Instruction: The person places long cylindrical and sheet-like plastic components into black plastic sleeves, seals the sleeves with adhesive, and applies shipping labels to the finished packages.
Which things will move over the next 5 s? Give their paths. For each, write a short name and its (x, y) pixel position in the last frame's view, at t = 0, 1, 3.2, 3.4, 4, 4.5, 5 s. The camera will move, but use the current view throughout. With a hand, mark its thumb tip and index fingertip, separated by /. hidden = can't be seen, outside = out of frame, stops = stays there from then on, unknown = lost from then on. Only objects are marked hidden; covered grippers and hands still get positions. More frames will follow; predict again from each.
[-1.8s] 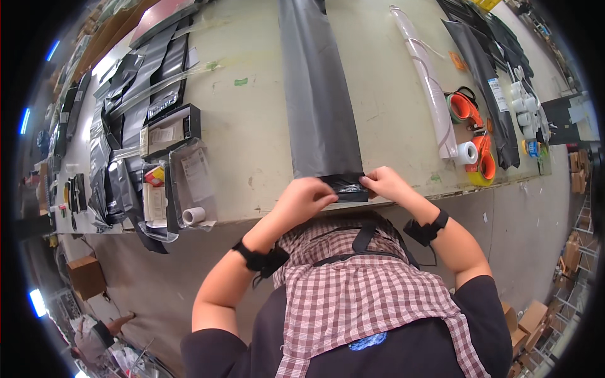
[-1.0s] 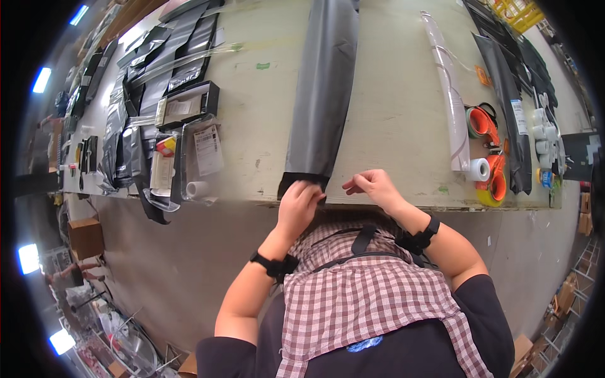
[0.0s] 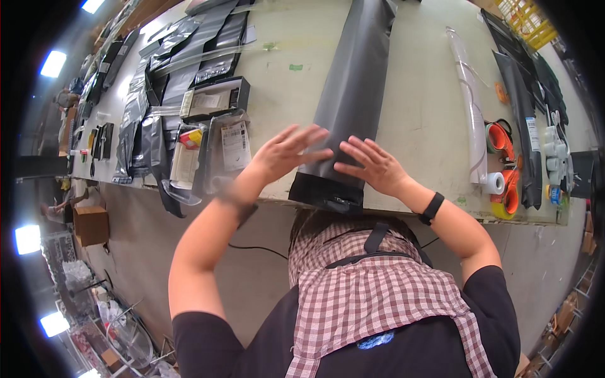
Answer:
long dark gray plastic sleeve package: (354, 98) (374, 63) (378, 74) stops
shipping label with yellow logo: (235, 146) (235, 146) (357, 98) (352, 102) (354, 105) (346, 112) (355, 110)
left hand: (290, 151)/(322, 141) (338, 106)/(339, 117) (347, 142)/(349, 141) (338, 138)/(340, 141) (338, 139)/(340, 142) (334, 143)/(334, 145) (335, 143)/(336, 144)
right hand: (368, 165)/(338, 160) (384, 119)/(386, 125) (373, 102)/(367, 108) (363, 103)/(356, 108) (366, 106)/(365, 111) (365, 110)/(360, 109) (370, 108)/(364, 114)

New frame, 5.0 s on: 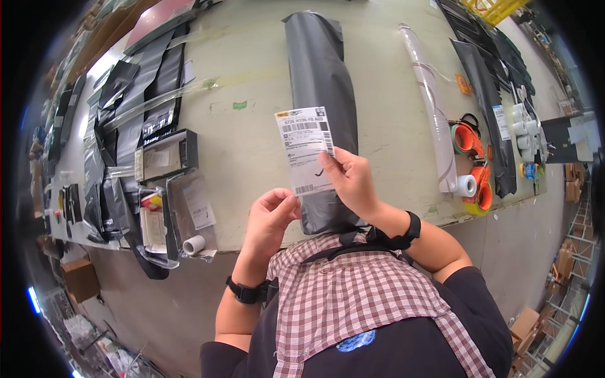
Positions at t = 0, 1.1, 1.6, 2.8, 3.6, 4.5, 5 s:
long dark gray plastic sleeve package: (326, 102) (319, 110) hidden (319, 115) (324, 107) stops
shipping label with yellow logo: (307, 151) (340, 130) (338, 131) (333, 135) (235, 192) (201, 203) (201, 203)
shipping label with blue stripe: (199, 204) (199, 204) (199, 204) (199, 204) (198, 198) (243, 159) (304, 155)
left hand: (292, 194)/(293, 195) (337, 164)/(322, 148) unknown
right hand: (323, 151)/(318, 156) (352, 133)/(341, 130) (350, 133)/(339, 130) (344, 140)/(337, 134) (251, 186)/(235, 184) (251, 170)/(246, 174) (314, 167)/(304, 165)

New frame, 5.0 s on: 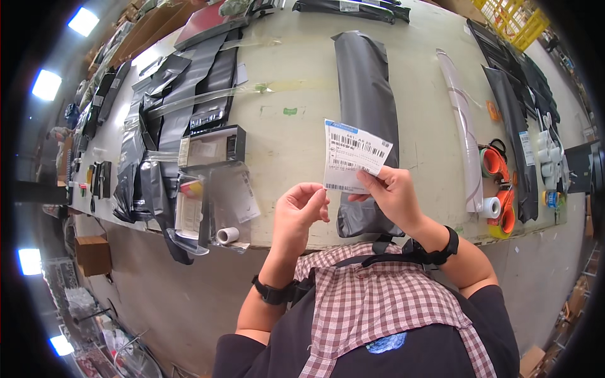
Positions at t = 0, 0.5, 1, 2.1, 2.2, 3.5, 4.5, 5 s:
long dark gray plastic sleeve package: (371, 121) (371, 121) (371, 121) (371, 121) (371, 121) (421, 158) (506, 119) (506, 119)
shipping label with blue stripe: (354, 158) (349, 164) (346, 154) (372, 117) (367, 117) (411, 128) (512, 116) (512, 116)
left hand: (321, 188)/(324, 188) (315, 191)/(318, 191) (330, 198)/(332, 198) (266, 313)/(265, 316) (266, 320)/(264, 324) (410, 145)/(424, 166) (311, 216)/(310, 210) (186, 192)/(186, 190)
right hand: (361, 170)/(351, 168) (355, 176)/(345, 173) (354, 166)/(357, 140) (355, 148)/(363, 117) (350, 157)/(360, 123) (462, 250)/(472, 222) (487, 157)/(490, 151) (464, 158)/(476, 130)

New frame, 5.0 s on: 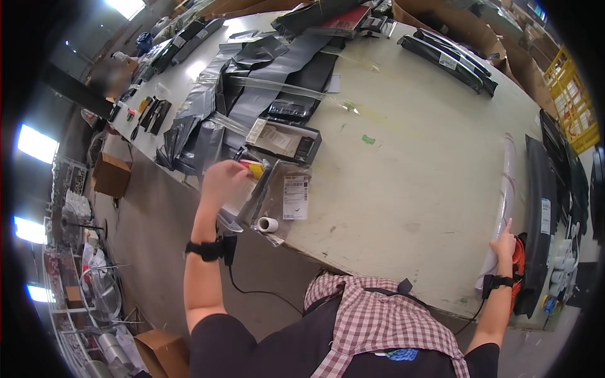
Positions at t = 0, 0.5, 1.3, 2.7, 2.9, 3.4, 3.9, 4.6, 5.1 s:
pale pink wrapped roll: (506, 210) (465, 211) (420, 186) stops
left hand: (250, 168)/(249, 166) (265, 150)/(264, 149) (221, 205)/(220, 201) (318, 239)/(315, 237) (352, 263)/(354, 265) (338, 306)/(341, 306) (276, 334)/(278, 331) (196, 314)/(194, 309) (150, 230)/(150, 228)
right hand: (492, 239)/(512, 218) (445, 235)/(472, 225) (414, 218)/(443, 200) (381, 285)/(387, 276) (385, 305)/(391, 297) (370, 331)/(374, 323) (307, 334)/(304, 329) (208, 284)/(210, 282) (154, 188)/(155, 186)

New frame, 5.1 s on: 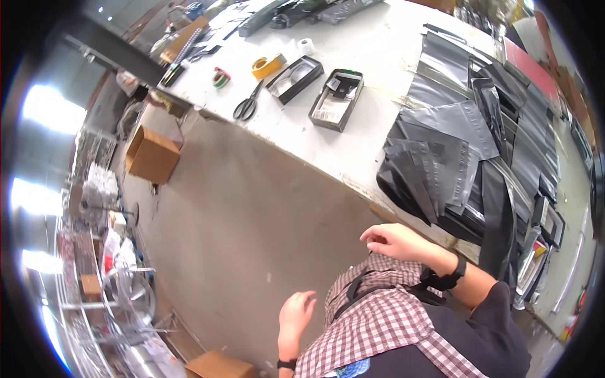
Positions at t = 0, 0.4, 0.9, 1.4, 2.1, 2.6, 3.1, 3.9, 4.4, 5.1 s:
small black and white product label: (301, 72) (301, 72) (301, 72) (310, 78) (309, 76) (308, 63) (424, 288) (526, 366) (552, 347) hidden
left hand: (315, 299)/(312, 295) (276, 133)/(275, 131) (286, 74)/(288, 70) (304, 78)/(311, 67) (305, 76)/(305, 70) (304, 75)/(299, 76) (417, 276)/(411, 271) (521, 352)/(519, 352) (540, 350)/(540, 349) unknown
right hand: (373, 246)/(368, 238) (360, 190)/(361, 184) (345, 182)/(354, 174) (347, 185)/(356, 183) (347, 181)/(356, 182) (339, 179)/(348, 179) (404, 283)/(411, 279) (521, 364)/(520, 365) unknown

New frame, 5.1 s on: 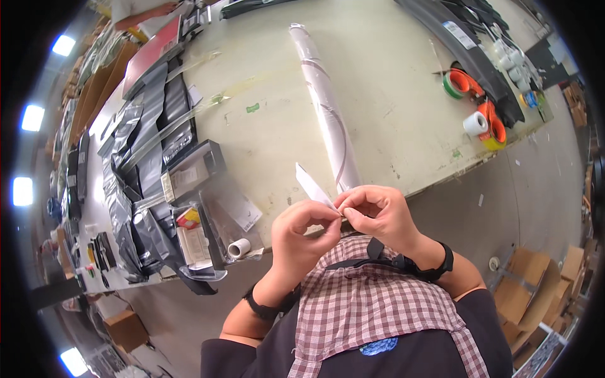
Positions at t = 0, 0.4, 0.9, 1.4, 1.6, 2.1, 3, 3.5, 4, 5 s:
pale pink wrapped roll: (325, 106) (325, 106) (325, 106) (325, 106) (325, 106) (325, 106) (325, 106) (315, 101) (380, 74) (379, 64)
small black and white product label: (315, 187) (330, 171) (326, 104) (327, 105) (327, 105) (327, 105) (327, 105) (319, 104) (389, 86) (393, 81)
small white label backing paper: hidden (315, 165) (296, 190) (297, 165) (311, 160) (317, 162) (460, 240) hidden hidden hidden
left hand: (336, 219)/(333, 215) (314, 197)/(309, 197) (296, 209)/(294, 210) (298, 188)/(294, 190) (308, 182)/(306, 184) (313, 168)/(312, 174) (204, 159)/(192, 159) (309, 109)/(283, 97) (367, 87)/(344, 92) (371, 88)/(348, 92)
right hand: (347, 210)/(342, 208) (348, 150)/(346, 156) (330, 131)/(330, 115) (328, 173)/(328, 157) (318, 159)/(325, 160) (327, 157)/(328, 157) (465, 244)/(465, 246) (520, 110)/(514, 115) (492, 31)/(491, 32) (445, 23)/(445, 23)

